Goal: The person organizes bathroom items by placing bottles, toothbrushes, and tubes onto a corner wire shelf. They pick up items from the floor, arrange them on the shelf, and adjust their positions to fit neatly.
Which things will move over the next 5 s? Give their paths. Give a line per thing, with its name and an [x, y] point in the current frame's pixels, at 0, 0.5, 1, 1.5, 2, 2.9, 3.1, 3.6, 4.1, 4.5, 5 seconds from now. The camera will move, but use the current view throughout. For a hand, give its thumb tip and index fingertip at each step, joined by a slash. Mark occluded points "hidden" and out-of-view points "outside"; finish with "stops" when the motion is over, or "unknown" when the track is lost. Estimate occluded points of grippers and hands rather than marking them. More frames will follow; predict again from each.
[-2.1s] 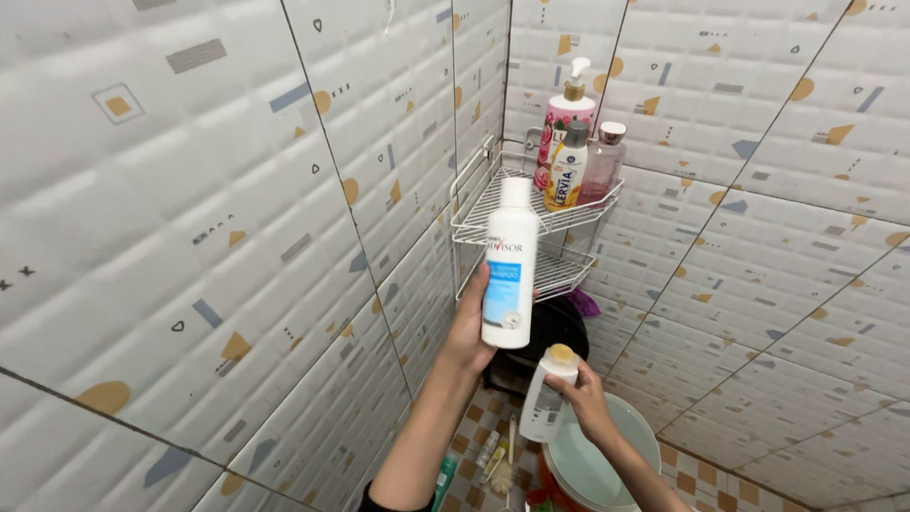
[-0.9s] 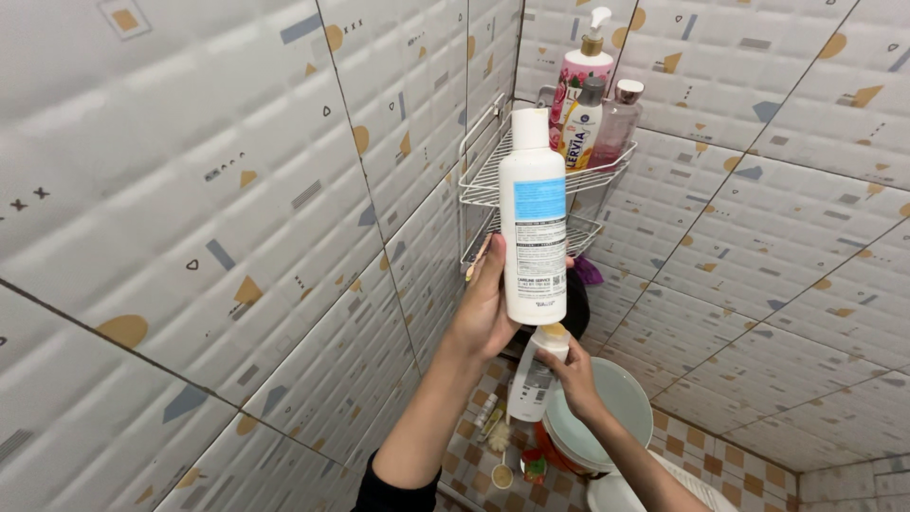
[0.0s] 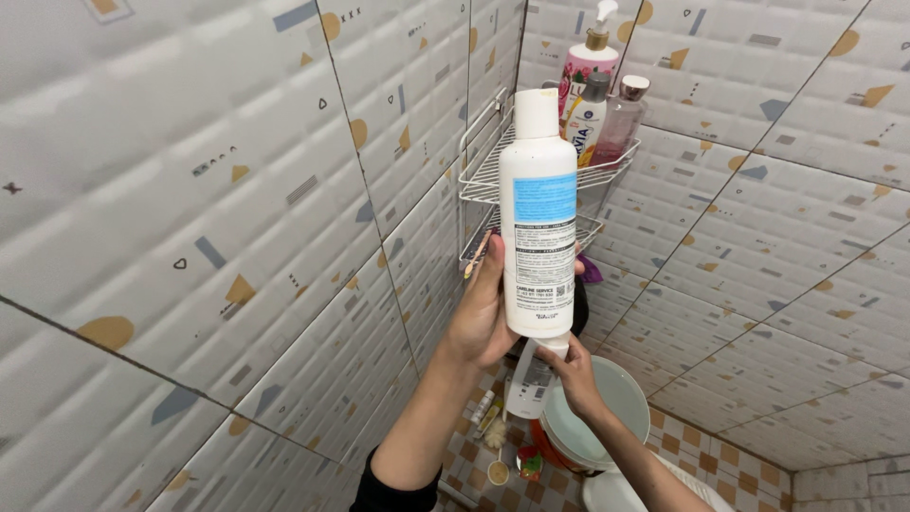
white shampoo bottle with blue label: [539, 223] [504, 165] [495, 124] [498, 131] [506, 132] [490, 141] stops
white Pantene bottle with gold cap: [535, 374] [540, 368] [539, 356] [541, 353] [550, 318] [541, 226] [545, 223] [554, 238] [560, 233] [566, 234] [571, 230]
left hand: [490, 238]/[556, 228] [485, 190]/[497, 179] [506, 140]/[474, 116] [506, 152]/[475, 134] [517, 174]/[479, 144] [540, 342]/[533, 277] [543, 337]/[535, 272] [551, 334]/[546, 282] [562, 336]/[556, 280] [566, 338]/[559, 274] [567, 335]/[565, 275]
right hand: [540, 349]/[542, 330] [545, 348]/[548, 328] [541, 339]/[542, 322] [541, 336]/[539, 321] [553, 300]/[553, 281] [539, 145]/[523, 146] [545, 141]/[529, 142] [556, 173]/[551, 149] [580, 188]/[564, 161] [591, 192]/[579, 158] [598, 188]/[583, 156]

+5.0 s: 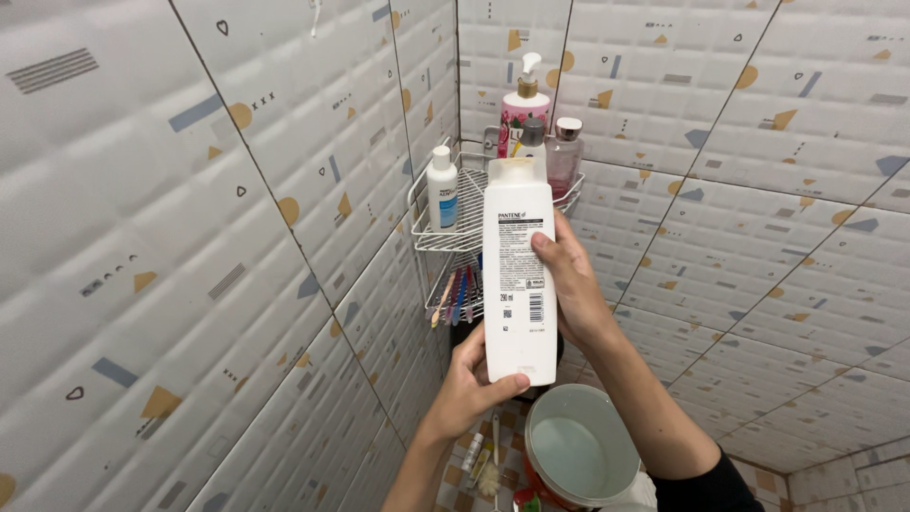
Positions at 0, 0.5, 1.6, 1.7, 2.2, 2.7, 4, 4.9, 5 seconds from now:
white Pantene bottle with gold cap: [519, 276] [512, 274] [496, 152] [484, 148] [456, 161] [447, 178] hidden hidden hidden
small white bottle with pink label: [471, 444] [471, 444] [471, 444] [471, 444] [471, 444] [471, 444] [471, 444] [475, 468] [473, 467]
Garnier tube with yellow cap: [479, 455] [479, 455] [479, 455] [479, 455] [479, 455] [479, 455] [479, 455] [484, 477] [482, 475]
left hand: [525, 378]/[522, 317] [524, 384]/[517, 312] [504, 311]/[483, 265] [499, 328]/[476, 285] [441, 401]/[411, 366] [433, 428]/[401, 392] outside/[446, 501] [488, 496]/[459, 479] [483, 493]/[459, 476]
right hand: [537, 237]/[523, 205] [534, 232]/[518, 208] [488, 151]/[501, 121] [480, 148]/[490, 119] [462, 168]/[461, 140] [469, 192]/[473, 153] outside outside outside

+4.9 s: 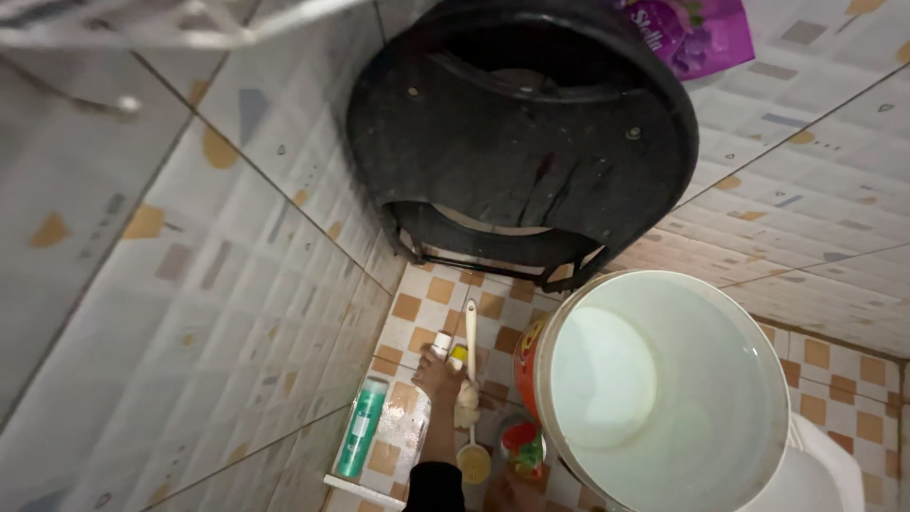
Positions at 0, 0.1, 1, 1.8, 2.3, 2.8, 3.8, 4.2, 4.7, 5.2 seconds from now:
small white bottle with pink label: [438, 353] [436, 349] [397, 398] hidden hidden hidden hidden hidden hidden hidden
Garnier tube with yellow cap: [456, 366] [453, 360] [419, 429] hidden hidden hidden hidden hidden hidden hidden
left hand: [467, 368]/[422, 345] [460, 361]/[422, 340] [433, 391]/[427, 380] [517, 498]/[454, 303] unknown
right hand: [488, 462]/[484, 437] [485, 465]/[482, 442] [473, 481]/[466, 458] unknown

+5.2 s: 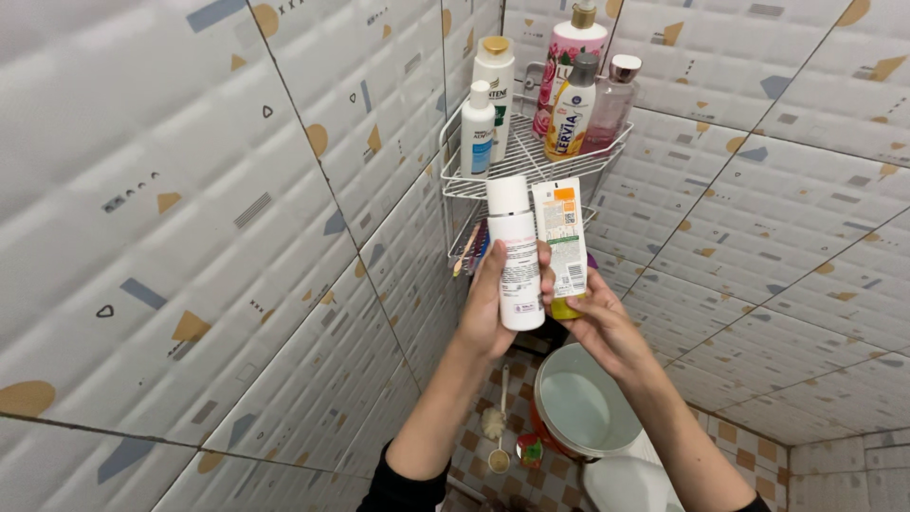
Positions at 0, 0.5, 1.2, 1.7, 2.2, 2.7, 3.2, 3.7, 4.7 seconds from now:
small white bottle with pink label: [515, 253] [527, 257] [402, 292] [430, 400] [428, 424] [438, 404] [434, 403] [457, 396] [457, 396]
Garnier tube with yellow cap: [563, 246] [568, 243] [558, 262] [519, 330] [489, 387] [490, 388] [496, 372] [516, 342] [573, 275]
left hand: [492, 244]/[538, 248] [503, 245]/[550, 238] [427, 309]/[393, 286] [443, 415]/[427, 400] [439, 435]/[420, 421] [444, 421]/[431, 396] [434, 405]/[431, 398] [455, 399]/[449, 392] [558, 287]/[557, 279]
right hand: [570, 296]/[565, 262] [566, 295]/[563, 261] [564, 306]/[562, 275] [531, 371]/[528, 346] [499, 410]/[497, 399] [496, 410]/[495, 397] [498, 397]/[499, 381] [526, 371]/[521, 356] [600, 324]/[562, 317]

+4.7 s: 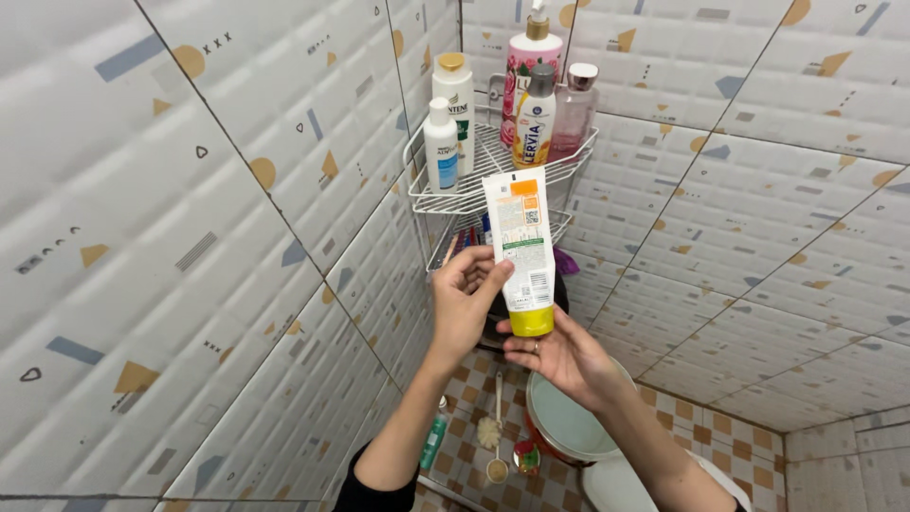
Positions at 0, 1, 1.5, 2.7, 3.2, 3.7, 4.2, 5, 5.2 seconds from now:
Garnier tube with yellow cap: [523, 252] [528, 214] [535, 225] [538, 212] [547, 218] [558, 245] [573, 283] [581, 298] [582, 298]
left hand: [506, 265]/[505, 257] [515, 221]/[537, 201] [518, 234]/[536, 220] [508, 227]/[508, 189] [515, 234]/[520, 200] [524, 261]/[527, 232] [531, 300]/[537, 273] [538, 309]/[545, 286] [538, 311]/[545, 287]
right hand: [556, 304]/[516, 300] [561, 275]/[547, 258] [559, 241]/[551, 225] [565, 205]/[547, 195] [577, 219]/[560, 208] [591, 249]/[574, 239] [608, 292]/[593, 275] [615, 305]/[605, 293] [615, 307]/[604, 291]

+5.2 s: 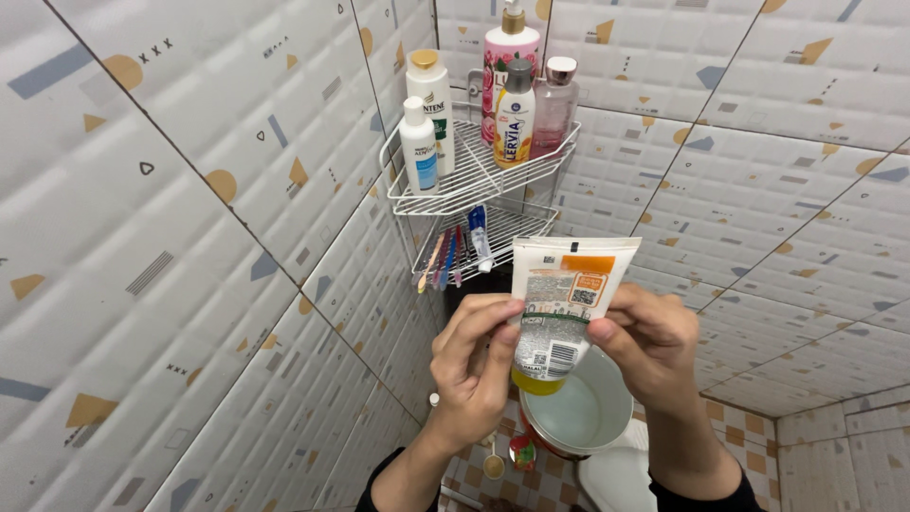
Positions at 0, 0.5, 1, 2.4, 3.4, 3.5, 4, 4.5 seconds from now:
Garnier tube with yellow cap: [560, 313] [535, 295] [541, 299] [522, 225] [512, 205] [511, 204] [515, 218] [515, 218]
left hand: [515, 328]/[521, 304] [523, 298]/[525, 259] [521, 297]/[544, 298] [492, 370]/[467, 327] [435, 394]/[416, 366] [435, 391]/[416, 363] [445, 420]/[429, 394] [452, 460]/[445, 440]
right hand: [594, 321]/[583, 304] [571, 294]/[558, 270] [558, 254]/[553, 255] [542, 216]/[536, 209] [523, 186]/[520, 178] [522, 186]/[520, 178] [512, 360]/[506, 349] [493, 489]/[498, 470]

